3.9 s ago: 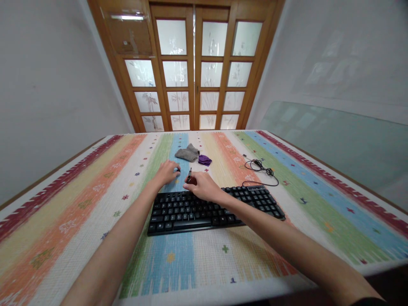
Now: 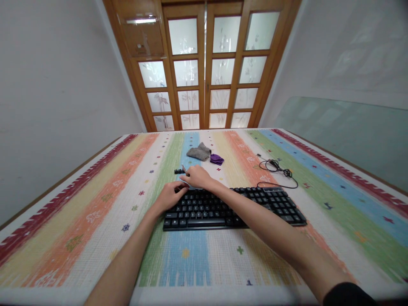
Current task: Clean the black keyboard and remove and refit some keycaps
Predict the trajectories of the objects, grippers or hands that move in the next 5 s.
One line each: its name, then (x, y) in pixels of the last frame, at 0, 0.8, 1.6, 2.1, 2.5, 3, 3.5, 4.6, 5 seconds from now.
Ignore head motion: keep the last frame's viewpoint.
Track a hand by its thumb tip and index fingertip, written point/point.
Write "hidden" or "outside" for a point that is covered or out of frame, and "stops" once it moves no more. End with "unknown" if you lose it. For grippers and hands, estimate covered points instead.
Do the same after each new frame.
red-handled wire keycap puller: (187, 174) (197, 178) (197, 174) (197, 174) (199, 173) (200, 173) (204, 170) (224, 193) (226, 193)
black keycap: hidden hidden hidden hidden hidden hidden (198, 189) (210, 193) (211, 192)
left hand: (188, 189)/(189, 191) (188, 188)/(190, 191) (188, 189)/(191, 192) (188, 189)/(191, 192) (188, 189)/(191, 191) (190, 190)/(194, 190) (195, 192)/(197, 190) (207, 206)/(209, 190) (208, 203)/(208, 195)
right hand: (182, 177)/(188, 181) (184, 188)/(199, 189) (185, 177)/(198, 186) (185, 177)/(197, 185) (186, 174)/(197, 183) (188, 173)/(197, 182) (191, 168)/(199, 179) (215, 197)/(211, 195) (217, 196)/(214, 195)

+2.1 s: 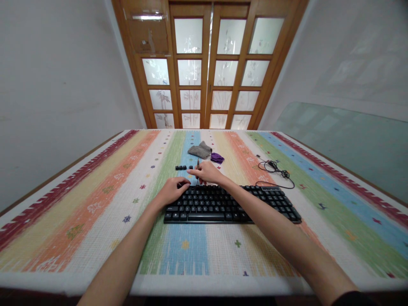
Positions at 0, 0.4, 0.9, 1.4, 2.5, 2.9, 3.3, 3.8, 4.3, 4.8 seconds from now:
red-handled wire keycap puller: (198, 170) (200, 170) (201, 169) (205, 166) (224, 188) (227, 189) (229, 189) (232, 190) stops
black keycap: hidden hidden hidden (199, 184) (211, 188) (212, 187) (204, 178) (196, 169) (195, 166) (192, 166)
left hand: (189, 185)/(191, 187) (189, 185)/(191, 187) (191, 186)/(194, 186) (196, 188)/(198, 185) (208, 200)/(210, 186) (208, 197)/(209, 190) (208, 196)/(209, 194) (195, 171)/(194, 171) (194, 168)/(194, 168) (191, 168)/(191, 169)
right hand: (186, 172)/(198, 181) (187, 170)/(198, 179) (189, 169)/(198, 179) (193, 164)/(199, 175) (216, 192)/(212, 190) (218, 191)/(215, 190) (219, 189)/(217, 189) stops

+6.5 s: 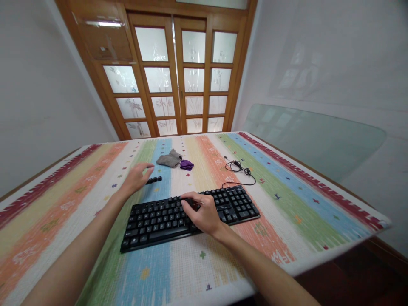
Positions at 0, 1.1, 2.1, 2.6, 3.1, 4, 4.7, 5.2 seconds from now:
red-handled wire keycap puller: (193, 203) (184, 190) (176, 185) (172, 189) (167, 184) (169, 181) (182, 201) (185, 205)
left hand: (153, 171)/(153, 170) (157, 208)/(160, 205) (167, 220)/(168, 208) (167, 220)/(169, 207) (166, 219)/(168, 207) (163, 210)/(165, 202) (169, 217)/(169, 207) (169, 215)/(168, 212)
right hand: (183, 202)/(180, 202) (175, 197)/(176, 195) (169, 192)/(170, 195) (167, 197)/(169, 199) (163, 191)/(168, 194) (163, 189)/(167, 192) (174, 210)/(173, 204) (174, 212)/(175, 206)

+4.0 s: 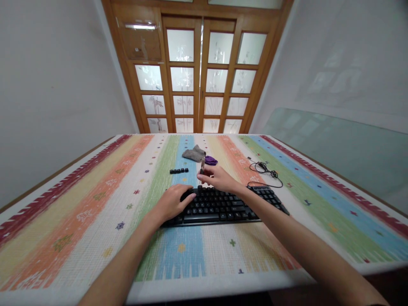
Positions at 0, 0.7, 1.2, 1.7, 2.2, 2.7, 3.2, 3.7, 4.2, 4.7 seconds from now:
red-handled wire keycap puller: (203, 171) (216, 189) (219, 193) (222, 194) (226, 188) (230, 184) (229, 190) (228, 193) (228, 194) (225, 202)
black keycap: (200, 187) (205, 189) (206, 189) (202, 191) (198, 183) (195, 177) (192, 172) (193, 176) (191, 168) (192, 164)
left hand: (195, 196)/(195, 190) (203, 202)/(202, 193) (203, 200)/(201, 198) (200, 198)/(200, 199) (206, 205)/(207, 199) (200, 181)/(197, 180) (194, 178)/(194, 176) (192, 179)/(197, 174) (192, 171)/(193, 168) (192, 166)/(194, 166)
right hand: (198, 177)/(199, 180) (211, 196)/(207, 191) (210, 198)/(209, 193) (213, 199)/(212, 194) (218, 189)/(217, 188) (222, 185)/(221, 184) (220, 190)/(219, 186) (218, 194)/(217, 189) (217, 195)/(216, 190) (216, 201)/(214, 196)

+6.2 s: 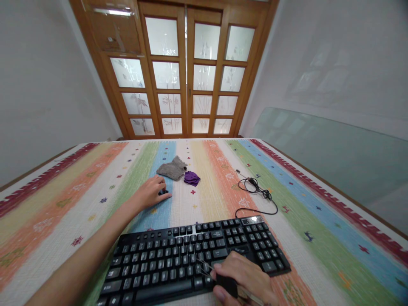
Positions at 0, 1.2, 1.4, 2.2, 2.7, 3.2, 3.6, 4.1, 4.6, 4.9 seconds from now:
red-handled wire keycap puller: (228, 285) (225, 280) (225, 273) (185, 217) (189, 215) (192, 213) (192, 214) (189, 213) (188, 211) (185, 213)
left hand: (171, 195)/(164, 194) (168, 196)/(167, 189) (170, 209)/(170, 205) (167, 229)/(174, 226) (167, 238)/(174, 232) (168, 240)/(174, 235) stops
right hand: (220, 290)/(216, 269) (215, 285)/(210, 271) (213, 276)/(211, 264) (174, 229)/(177, 225) (174, 224)/(180, 220) (177, 222)/(182, 218) (178, 223)/(182, 219) (176, 223)/(181, 220) stops

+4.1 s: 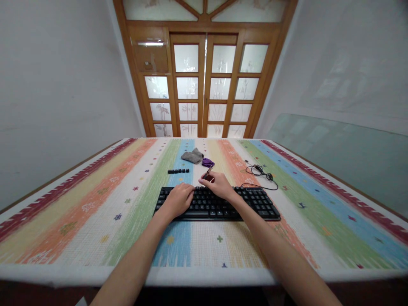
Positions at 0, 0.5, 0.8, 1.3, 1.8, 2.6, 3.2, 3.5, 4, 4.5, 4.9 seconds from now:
red-handled wire keycap puller: (207, 176) (206, 175) (204, 176) (200, 179) (196, 174) (200, 170) (200, 167) (205, 163) (208, 163) (209, 167) (212, 171)
black keycap: hidden hidden hidden hidden hidden (198, 184) (197, 179) (198, 175) (193, 162) (191, 169) (191, 170)
left hand: (193, 193)/(197, 193) (193, 193)/(197, 193) (193, 193)/(196, 193) (193, 193)/(196, 193) (193, 194)/(197, 193) (194, 188)/(196, 187) (200, 184)/(198, 184) (199, 178)/(199, 176) (196, 163)/(193, 163) (191, 172)/(193, 171) (191, 172)/(193, 171)
right hand: (199, 180)/(201, 181) (198, 181)/(201, 181) (197, 182)/(200, 181) (195, 184)/(197, 184) (191, 178)/(196, 181) (195, 173)/(198, 178) (194, 172)/(199, 176) (196, 167)/(202, 172) (202, 165)/(205, 170) (203, 171)/(205, 175) (203, 178)/(205, 181)

